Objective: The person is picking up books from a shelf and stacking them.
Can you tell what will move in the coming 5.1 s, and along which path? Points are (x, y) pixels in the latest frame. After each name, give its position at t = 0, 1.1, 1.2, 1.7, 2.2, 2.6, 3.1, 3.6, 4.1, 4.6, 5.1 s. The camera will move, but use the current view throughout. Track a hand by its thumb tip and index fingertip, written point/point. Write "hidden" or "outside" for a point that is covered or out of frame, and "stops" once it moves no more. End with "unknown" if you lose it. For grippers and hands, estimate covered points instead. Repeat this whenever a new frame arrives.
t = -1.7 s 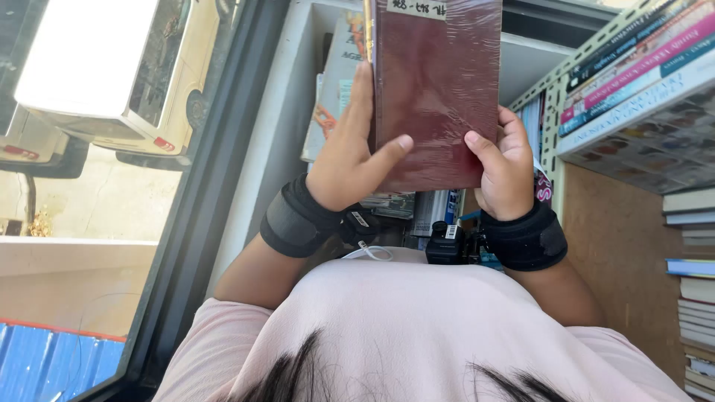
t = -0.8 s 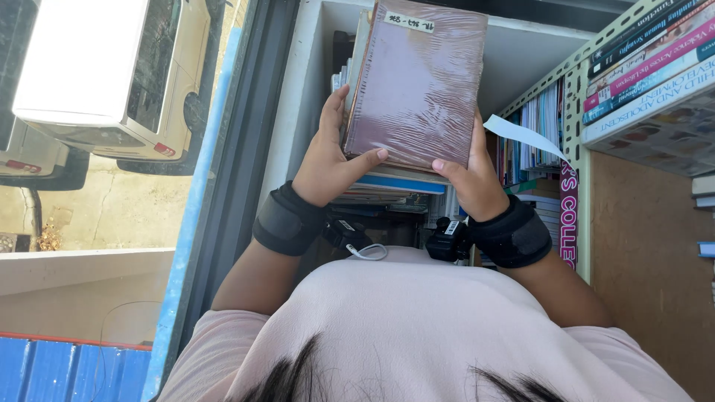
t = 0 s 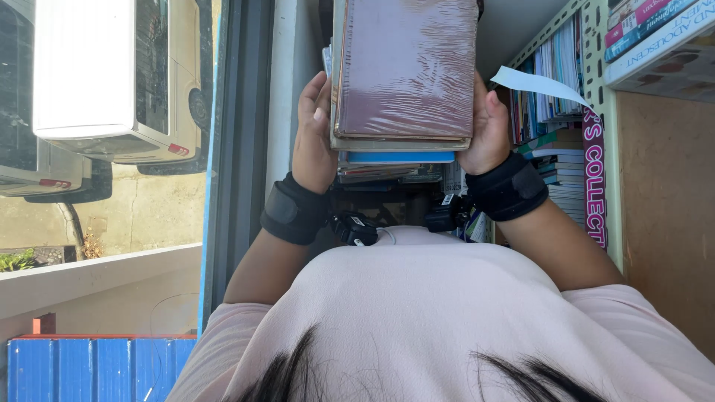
left hand: (316, 109)/(325, 73) (299, 97)/(332, 83) (297, 95)/(332, 81) (293, 96)/(336, 79) (293, 94)/(338, 75) (318, 90)/(345, 77) (321, 85)/(339, 81) (331, 94)/(351, 102) (329, 91)/(341, 92) (327, 93)/(341, 93) (345, 96)/(346, 98)
right hand: (498, 93)/(455, 62) (453, 83)/(425, 78) (456, 84)/(427, 79) (471, 86)/(436, 80) (486, 85)/(443, 78) (472, 89)/(440, 82) (482, 79)/(453, 72) (442, 103)/(420, 106) (419, 105)/(403, 113) (428, 105)/(407, 109) (431, 102)/(403, 107)

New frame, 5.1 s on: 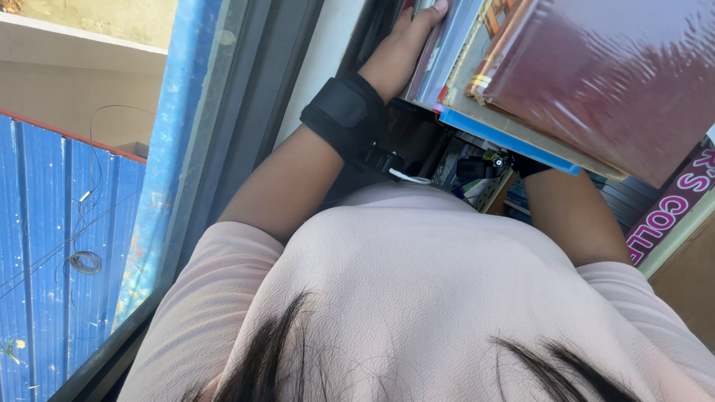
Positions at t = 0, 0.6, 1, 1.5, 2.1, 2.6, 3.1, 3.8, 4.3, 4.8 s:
left hand: (436, 16)/(429, 4) (421, 24)/(397, 16) (409, 25)/outside (385, 8)/outside outside outside outside outside (460, 127)/outside outside
right hand: (533, 70)/(493, 55) (516, 40)/(476, 30) (526, 56)/(492, 42) (526, 72)/(499, 54) (513, 93)/(540, 46) (498, 89)/(569, 44) (518, 86)/(595, 47) (581, 98)/(567, 47) outside outside

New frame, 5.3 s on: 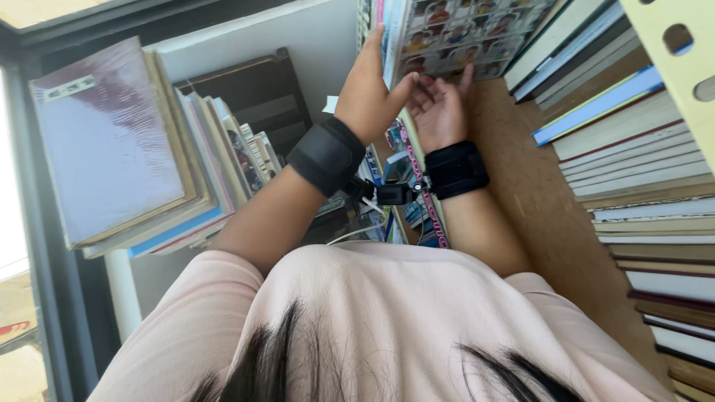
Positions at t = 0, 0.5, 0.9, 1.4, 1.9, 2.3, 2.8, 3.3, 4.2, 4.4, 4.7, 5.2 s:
thick white book with babies on the cover: (464, 33) (466, 22) (473, 36) (391, 68) (393, 100) (407, 122) (325, 124) (266, 135) (141, 176) (164, 165) (165, 169) (161, 171)
left hand: (410, 77)/(378, 22) (417, 80)/(378, 33) (422, 90)/(397, 60) (378, 122)/(360, 93) (367, 150)/(367, 141) (354, 163)/(353, 148) (327, 192)/(325, 180) (182, 202)/(119, 161) (45, 252)/outside unknown
right hand: (443, 81)/(470, 66) (428, 87)/(461, 67) (440, 88)/(468, 70) (445, 110)/(493, 80) (435, 129)/(463, 93) (434, 135)/(448, 111) (441, 156)/(443, 143) (365, 181)/(356, 116) (198, 133)/(180, 136) (193, 146)/(170, 141) (200, 145)/(175, 137) (210, 153)/(187, 143)

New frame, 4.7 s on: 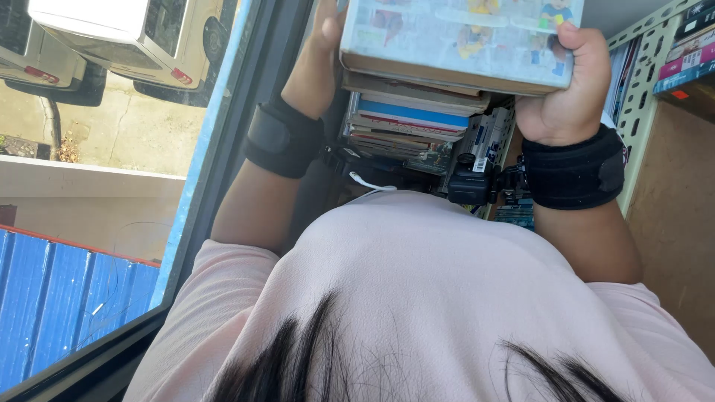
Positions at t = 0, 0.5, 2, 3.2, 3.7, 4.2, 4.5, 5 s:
thick white book with babies on the cover: (460, 31) (456, 31) outside stops
yellow Human Development book: (688, 87) (688, 87) (688, 87) outside outside outside (703, 59) outside
left hand: (336, 37)/outside (363, 51)/outside (635, 248)/(692, 210) outside outside outside (579, 168)/(609, 71) (431, 85)/outside
right hand: (571, 34)/(537, 5) (568, 51)/(536, 21) outside outside outside outside outside outside

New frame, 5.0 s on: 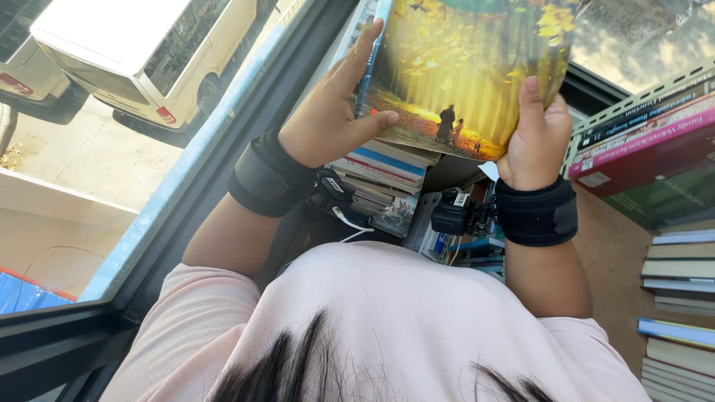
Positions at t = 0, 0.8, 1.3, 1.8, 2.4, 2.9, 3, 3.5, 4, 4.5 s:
yellow Human Development book: (469, 61) (408, 7) (394, 7) outside (346, 2) stops
left hand: (396, 121)/(376, 25) (327, 42)/outside (310, 30)/outside (288, 10)/outside (263, 20)/outside (310, 122)/(300, 66) (316, 128)/(314, 83) (317, 132)/(320, 98) (317, 131)/(320, 94) (323, 133)/(323, 96)
right hand: (538, 83)/(523, 74) (471, 76)/(467, 62) (460, 89)/(485, 69) (467, 82)/(454, 61) (472, 103)/(469, 91) (370, 146)/(398, 112) (355, 149)/(384, 112) (337, 153)/(347, 129) (338, 152)/(347, 132) (353, 161)/(372, 132)

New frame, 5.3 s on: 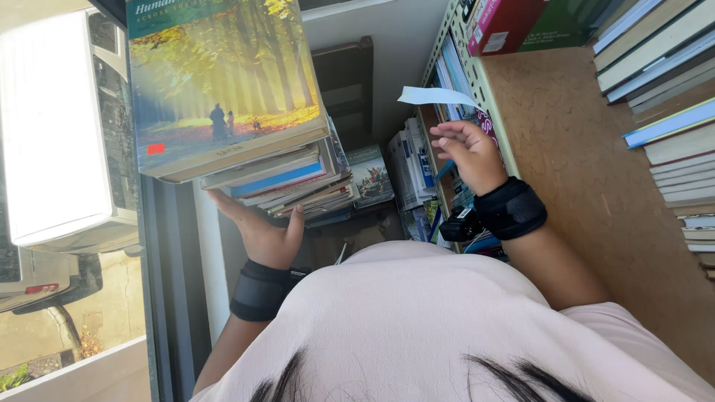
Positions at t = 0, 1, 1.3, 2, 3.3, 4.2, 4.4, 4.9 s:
pink and green book: (531, 25) (531, 25) outside outside (462, 7) (301, 29) (294, 35) (286, 52)
left hand: (298, 208)/(217, 195) (556, 39)/outside outside (536, 8)/outside (411, 83)/(359, 29) (248, 106)/(176, 24) (236, 124)/(149, 40) (212, 129)/(130, 65)
right hand: (443, 141)/(437, 129) outside (628, 4)/(610, 1) (626, 27)/(608, 25) (536, 36)/(528, 4) (375, 9)/(352, 9) (374, 24)/(349, 15) (331, 56)/(327, 3)

